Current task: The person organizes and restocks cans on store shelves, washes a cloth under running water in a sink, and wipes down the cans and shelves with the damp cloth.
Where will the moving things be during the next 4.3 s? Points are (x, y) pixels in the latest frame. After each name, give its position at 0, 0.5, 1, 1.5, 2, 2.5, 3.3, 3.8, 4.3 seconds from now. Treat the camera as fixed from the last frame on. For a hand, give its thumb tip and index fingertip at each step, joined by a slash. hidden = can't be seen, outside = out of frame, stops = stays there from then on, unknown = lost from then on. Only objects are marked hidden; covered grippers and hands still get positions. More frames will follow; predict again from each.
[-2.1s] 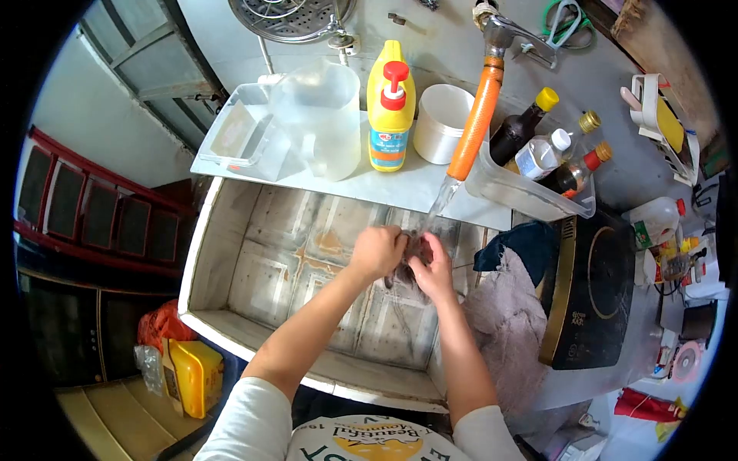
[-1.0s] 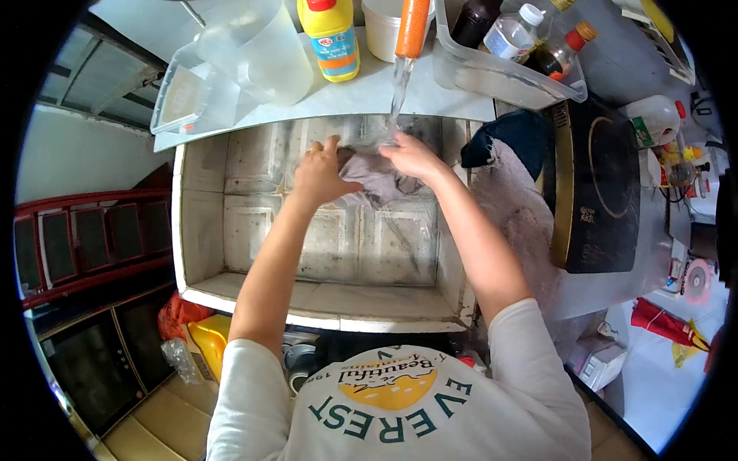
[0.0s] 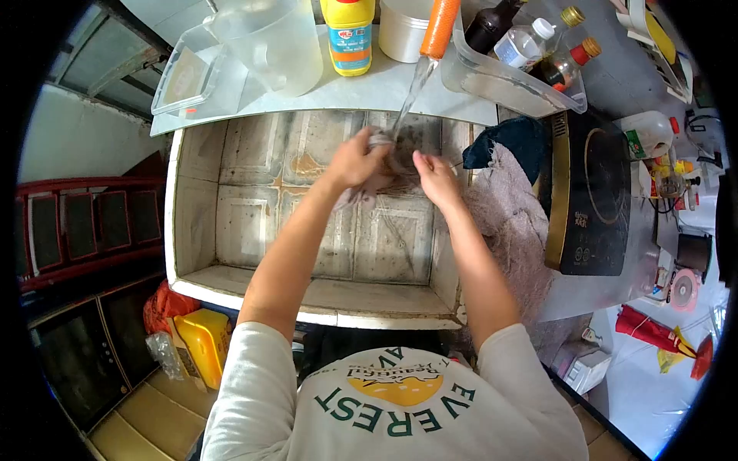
pinkish-grey cleaning cloth: (375, 171) (393, 158) (372, 164) (397, 153) (378, 169) (397, 168) (386, 187) (410, 157) (355, 152)
left hand: (383, 149)/(372, 138) (346, 215)/(338, 197) (344, 210)/(336, 197) (385, 138)/(402, 134) (365, 147)/(387, 151) (398, 170)/(404, 163) (413, 219)/(419, 215) (393, 148)/(392, 147) (345, 148)/(338, 146)
right hand: (414, 155)/(421, 150) (404, 144)/(393, 142) (388, 154)/(391, 151) (423, 145)/(410, 144) (387, 144)/(381, 144) (406, 150)/(391, 152) (364, 177)/(368, 187) (433, 137)/(411, 136) (368, 130)/(373, 130)

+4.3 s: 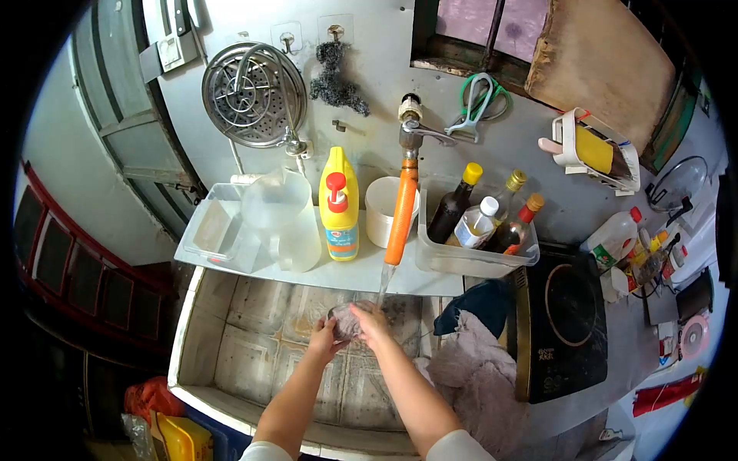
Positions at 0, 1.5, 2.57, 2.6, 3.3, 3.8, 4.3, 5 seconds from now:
pinkish-grey cleaning cloth: (344, 322) (361, 337) (360, 368) (362, 367) (340, 392) (326, 401) (242, 335) outside
metal faucet lever handle: (430, 134) (396, 123) hidden hidden hidden (414, 133) (414, 133) hidden
left hand: (336, 318)/(331, 314) (451, 166)/(448, 143) (362, 356)/(363, 351) (363, 358)/(364, 352) (339, 424)/(345, 422) (330, 427)/(342, 426) (242, 322)/(244, 319) outside/(576, 444)
right hand: (354, 306)/(359, 305) (358, 327)/(364, 311) (393, 356)/(377, 351) (395, 356)/(379, 351) (320, 365)/(328, 382) (320, 379)/(320, 391) (370, 371)/(353, 343) outside/(561, 451)

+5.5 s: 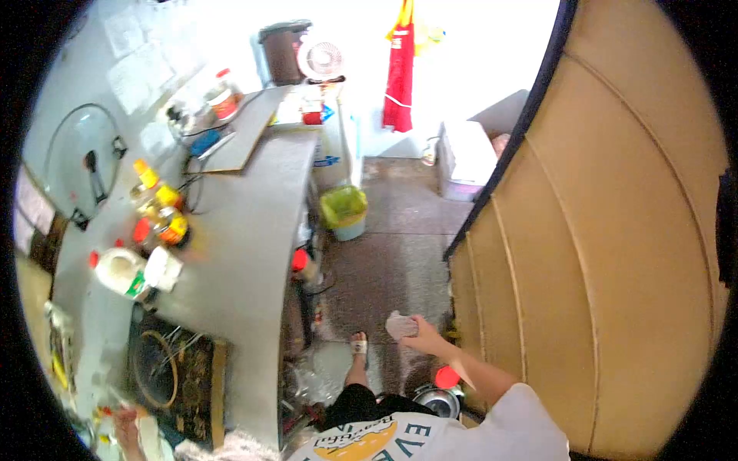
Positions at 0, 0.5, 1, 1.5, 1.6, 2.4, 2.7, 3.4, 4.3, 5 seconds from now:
pinkish-grey cleaning cloth: (400, 326) (436, 234) (426, 120) (461, 88) (471, 86) (560, 118) (584, 132) (621, 176) (656, 190) (679, 206)
left hand: (116, 422)/(124, 415) (264, 191)/(261, 190) (424, 125)/(426, 108) (456, 89)/(465, 78) (466, 86)/(475, 76) (557, 116)/(560, 117) (579, 126)/(579, 132) (620, 170)/(620, 175) (660, 193)/(658, 194) (681, 201)/(681, 202)
right hand: (399, 342)/(408, 317) (428, 239)/(436, 235) (427, 120)/(426, 128) (469, 91)/(462, 96) (479, 91)/(474, 95) (562, 125)/(568, 120) (591, 135)/(596, 138) (650, 191)/(646, 191) (664, 211)/(662, 212) (675, 209)/(674, 210)

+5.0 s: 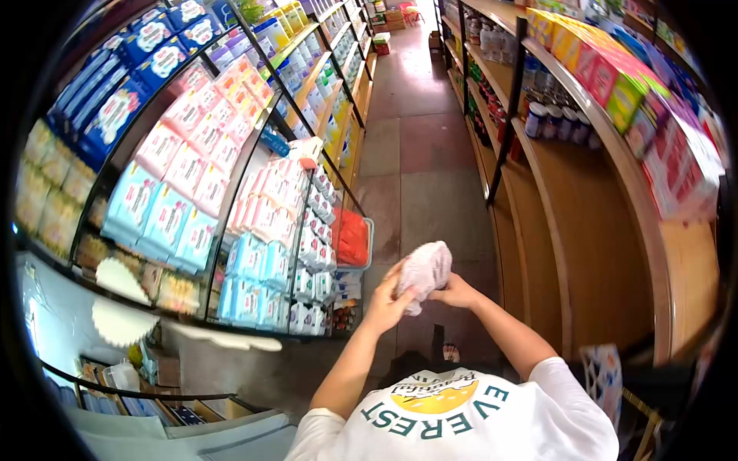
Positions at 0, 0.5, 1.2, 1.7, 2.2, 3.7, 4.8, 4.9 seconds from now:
pinkish-grey cleaning cloth: (423, 272) (398, 137) (388, 57) (349, 61) (340, 38) (264, 22) stops
left hand: (414, 290)/(413, 270) (395, 149)/(396, 141) (377, 63)/(377, 63) (333, 53)/(329, 57) (340, 44)/(333, 46) (283, 29)/(262, 34) stops
right hand: (427, 295)/(424, 279) (396, 144)/(397, 146) (395, 53)/(385, 55) (373, 55)/(370, 56) (336, 29)/(332, 37) (272, 21)/(256, 27) stops

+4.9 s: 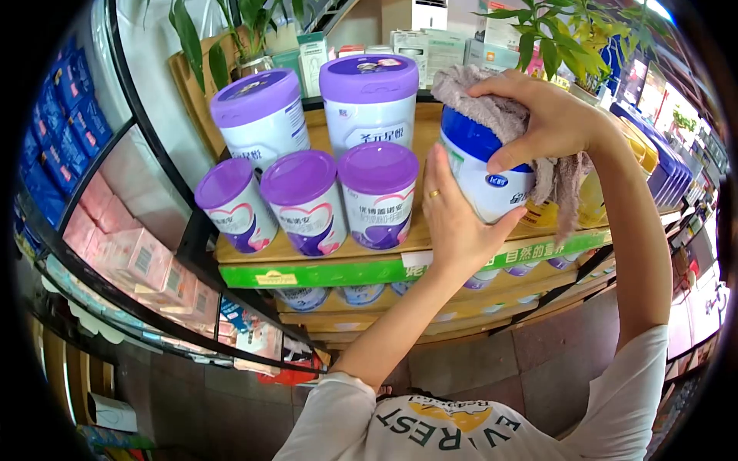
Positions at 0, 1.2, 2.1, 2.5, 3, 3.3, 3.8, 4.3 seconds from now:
pinkish-grey cleaning cloth: (490, 109) (338, 171) (212, 195) (218, 209) (242, 92) (226, 103) (372, 68) (352, 70)
left hand: (515, 209)/(435, 147) (301, 283)/(271, 261) (313, 252)/(283, 232) (256, 310)/(249, 306) (284, 347)/(279, 345) (286, 351)/(282, 349) (301, 343)/(297, 340) (329, 349)/(325, 348)
right hand: (501, 166)/(481, 96) (363, 192)/(332, 172) (215, 205)/(198, 174) (221, 210)/(198, 207) (221, 137)/(221, 97) (226, 117)/(209, 99) (329, 103)/(334, 58) (308, 117)/(306, 107)

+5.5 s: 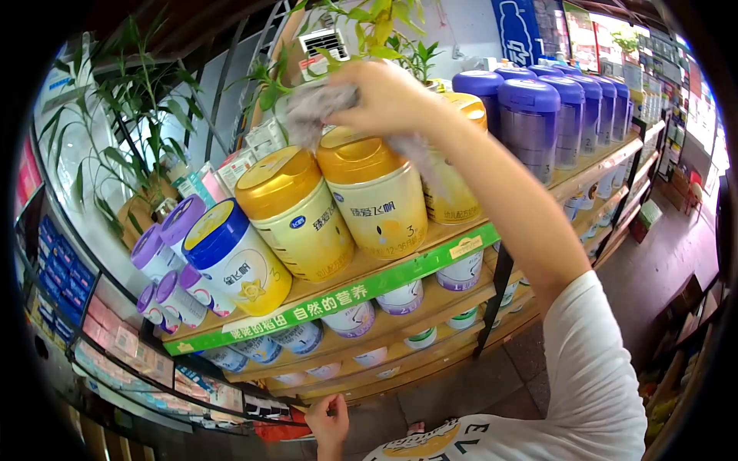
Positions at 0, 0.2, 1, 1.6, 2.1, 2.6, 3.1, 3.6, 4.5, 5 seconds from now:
pinkish-grey cleaning cloth: (334, 113) (345, 128) (424, 106) (539, 93) (583, 113) (491, 72) (518, 60) (528, 59) (584, 124) (577, 74)
left hand: (339, 397)/(336, 397) (348, 396)/(346, 396) (369, 356)/(365, 356) (548, 235)/(545, 224) (546, 161)/(522, 124) (538, 158)/(531, 138) (538, 162)/(530, 145) (537, 157)/(530, 144) (538, 160)/(532, 150) (528, 147)/(524, 146)
right hand: (333, 143)/(323, 113) (350, 163)/(345, 127) (433, 145)/(446, 125) (540, 105)/(509, 73) (585, 117)/(582, 108) (501, 86)/(470, 72) (518, 66)/(504, 57) (544, 63)/(535, 56) (598, 131)/(600, 128) (594, 93)/(577, 74)

